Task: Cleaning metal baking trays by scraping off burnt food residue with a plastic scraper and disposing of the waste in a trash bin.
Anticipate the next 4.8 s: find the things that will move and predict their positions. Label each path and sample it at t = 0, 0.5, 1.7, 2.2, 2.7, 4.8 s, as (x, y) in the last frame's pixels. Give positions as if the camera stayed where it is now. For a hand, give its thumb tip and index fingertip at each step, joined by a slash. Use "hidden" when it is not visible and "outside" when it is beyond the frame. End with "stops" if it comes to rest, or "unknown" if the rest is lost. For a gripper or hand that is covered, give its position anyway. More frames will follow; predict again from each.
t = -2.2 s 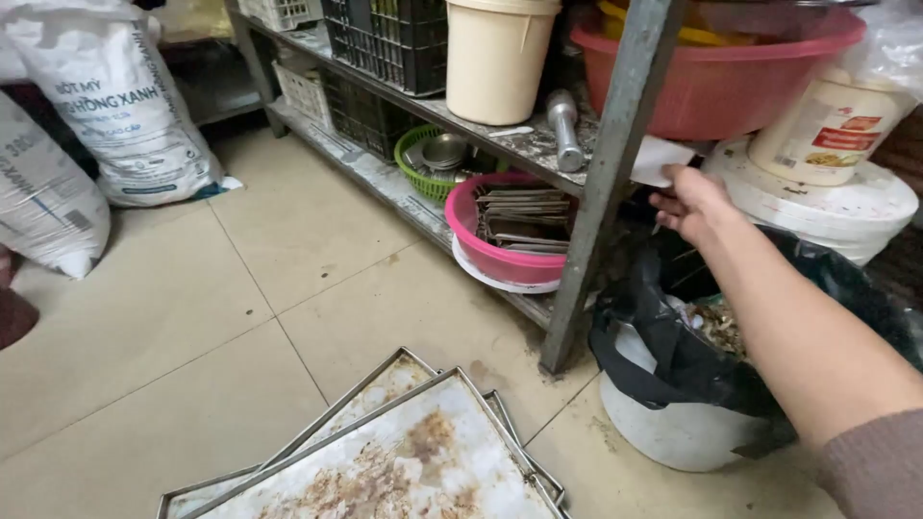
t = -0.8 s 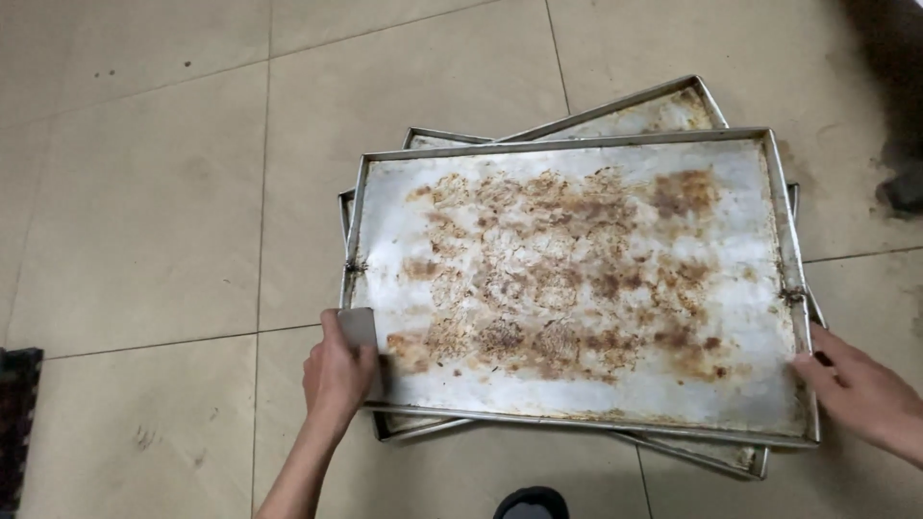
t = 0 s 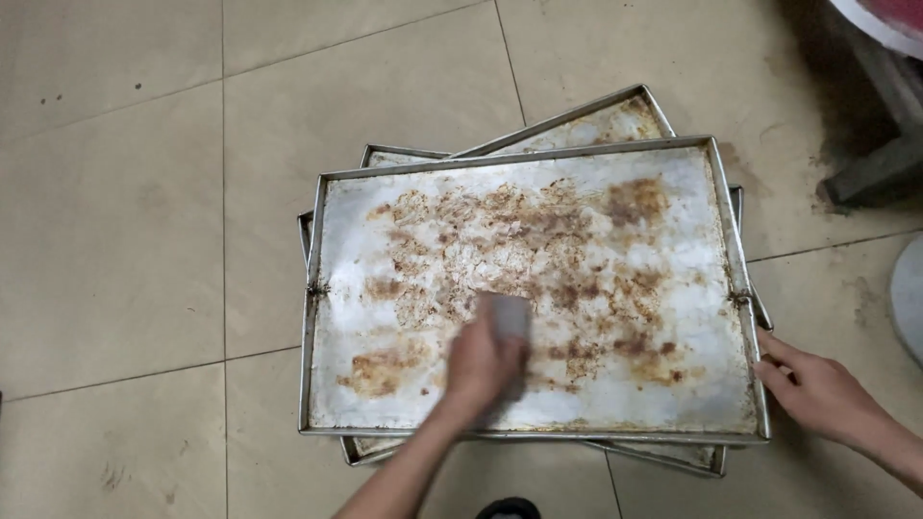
white plastic scraper: (506, 339) (505, 304) (608, 303) (749, 278) outside (741, 294)
stained metal baking tray: (528, 291) (534, 284) (541, 291) (603, 279) stops
left hand: (505, 334)/(481, 296) (496, 293)/(496, 280) (606, 297)/(601, 264) (752, 266)/(757, 218) outside (767, 262)/(745, 233)
right hand: (762, 365)/(750, 325) (763, 368)/(754, 326) (761, 368)/(754, 329) outside outside (744, 452)/(722, 450)

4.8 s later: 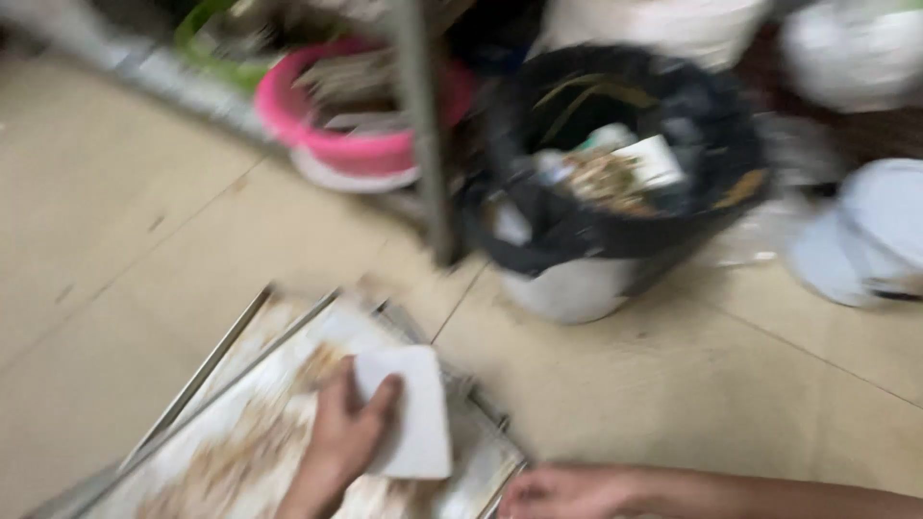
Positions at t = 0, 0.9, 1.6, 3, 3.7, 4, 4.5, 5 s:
white plastic scraper: (402, 411) outside outside (183, 499) (304, 328) (387, 432) (354, 508) (507, 180)
stained metal baking tray: (281, 461) outside outside outside (235, 491) (239, 497) (330, 441) (330, 441)
left hand: (391, 383)/(378, 366) outside outside (185, 490)/(154, 487) (304, 340)/(298, 308) (385, 430)/(385, 440) (355, 497)/(352, 466) (489, 213)/(482, 184)
right hand: (511, 505)/(509, 512) (504, 420)/(478, 374) (503, 419)/(476, 374) (490, 428)/(468, 386) (493, 431)/(467, 388) (486, 426)/(463, 386) (512, 417)/(489, 373) (559, 408)/(543, 377)

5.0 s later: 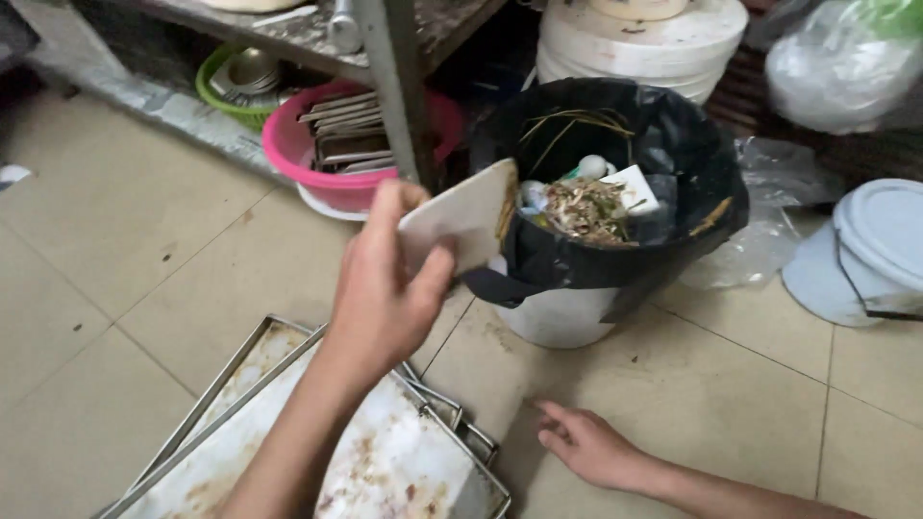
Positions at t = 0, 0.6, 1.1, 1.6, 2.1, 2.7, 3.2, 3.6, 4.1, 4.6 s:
white plastic scraper: (460, 221) (560, 231) (525, 366) (513, 213) (462, 324) (333, 429) outside (343, 417) outside outside
stained metal baking tray: (317, 483) (317, 483) (317, 483) (317, 483) (317, 483) (317, 483) outside outside outside outside
left hand: (445, 252)/(437, 225) (532, 280)/(592, 233) (491, 405)/(532, 361) (496, 184)/(487, 180) (454, 287)/(441, 281) (316, 423)/(314, 393) outside (339, 435)/(328, 412) outside outside
right hand: (541, 433)/(527, 402) (554, 448)/(546, 434) (528, 489)/(514, 479) (524, 484)/(511, 477) (523, 477)/(512, 470) (518, 480)/(504, 464) (509, 483)/(492, 450) (510, 478)/(495, 451) (512, 477)/(497, 453) (520, 475)/(503, 444)

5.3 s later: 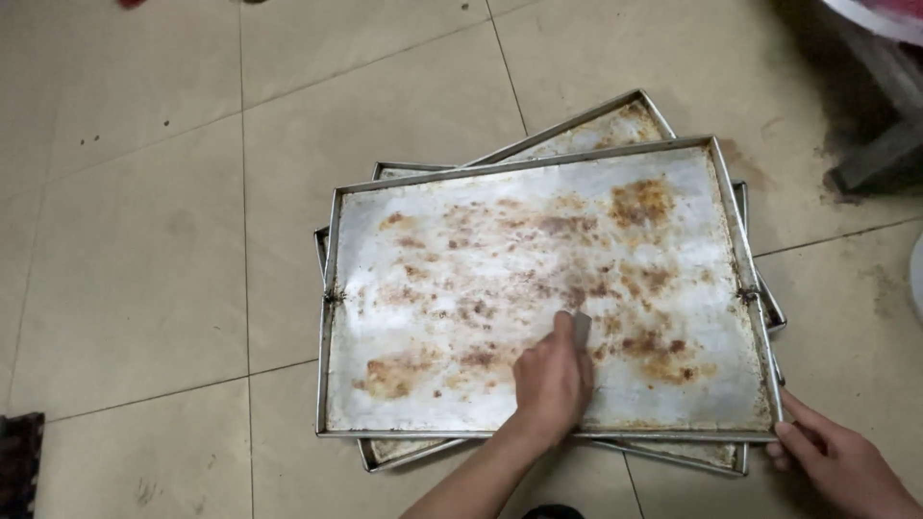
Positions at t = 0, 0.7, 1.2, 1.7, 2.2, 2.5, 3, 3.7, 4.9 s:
white plastic scraper: (578, 343) (492, 275) (338, 307) (520, 273) (441, 232) (500, 241) (544, 191) (409, 239) (633, 387)
stained metal baking tray: (539, 296) (546, 293) (547, 290) (539, 292) (538, 286) (536, 291) (537, 284) (546, 283) (526, 283)
left hand: (560, 348)/(560, 335) (477, 266)/(490, 270) (329, 296)/(307, 292) (507, 278)/(492, 252) (438, 225)/(427, 213) (491, 241)/(478, 217) (542, 193)/(533, 171) (422, 228)/(406, 213) (622, 414)/(629, 399)
right hand: (781, 425)/(777, 387) (781, 423)/(780, 387) (778, 428)/(775, 384) (781, 429)/(770, 386) (778, 426)/(772, 389) (774, 425)/(769, 393) (772, 431)/(768, 404) (778, 435)/(770, 397) (767, 420)/(760, 387)

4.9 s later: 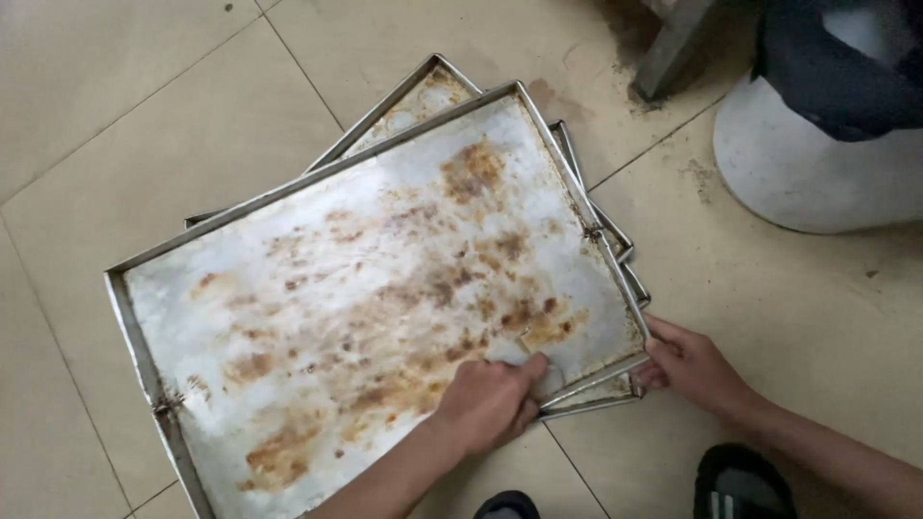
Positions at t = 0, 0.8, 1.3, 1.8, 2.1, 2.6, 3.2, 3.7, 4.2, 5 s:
white plastic scraper: (528, 371) (559, 310) (537, 339) (570, 358) (552, 323) (561, 363) (612, 302) (474, 424) (553, 359) (380, 445)
stained metal baking tray: (382, 314) (408, 314) (390, 341) (381, 332) (384, 326) (392, 309) (365, 327) (378, 323) (366, 332) (366, 369)
left hand: (525, 402)/(528, 383) (546, 335)/(546, 314) (531, 331)/(538, 306) (545, 367)/(548, 353) (559, 326)/(562, 305) (526, 369)/(562, 358) (600, 325)/(612, 294) (452, 431)/(485, 410) (528, 374)/(553, 355) (386, 436)/(399, 414)
right hand: (653, 345)/(642, 313) (632, 344)/(606, 387) (623, 341)/(596, 378) (594, 366)/(574, 392) (602, 371)/(577, 398) (625, 340)/(602, 368) (625, 338)/(611, 359) (627, 341)/(612, 361) (622, 331)/(611, 356) (633, 332)/(620, 358)

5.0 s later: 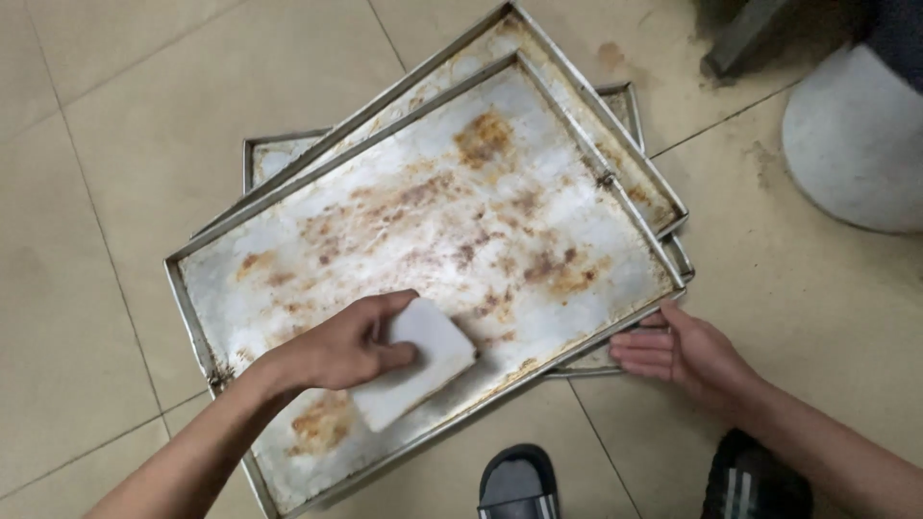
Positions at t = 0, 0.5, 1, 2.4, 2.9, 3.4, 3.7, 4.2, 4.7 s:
white plastic scraper: (412, 363) (663, 223) (629, 147) outside outside outside outside outside (375, 270)
stained metal baking tray: (418, 277) outside stops
white trash bin with black liner: (861, 123) (861, 123) outside outside outside outside outside outside outside
left hand: (419, 356)/(433, 339) (646, 202)/(662, 163) (619, 139)/(607, 95) outside outside outside outside outside (373, 253)/(360, 259)
right hand: (664, 301)/(647, 325) (918, 255)/(899, 246) outside outside outside outside outside outside outside

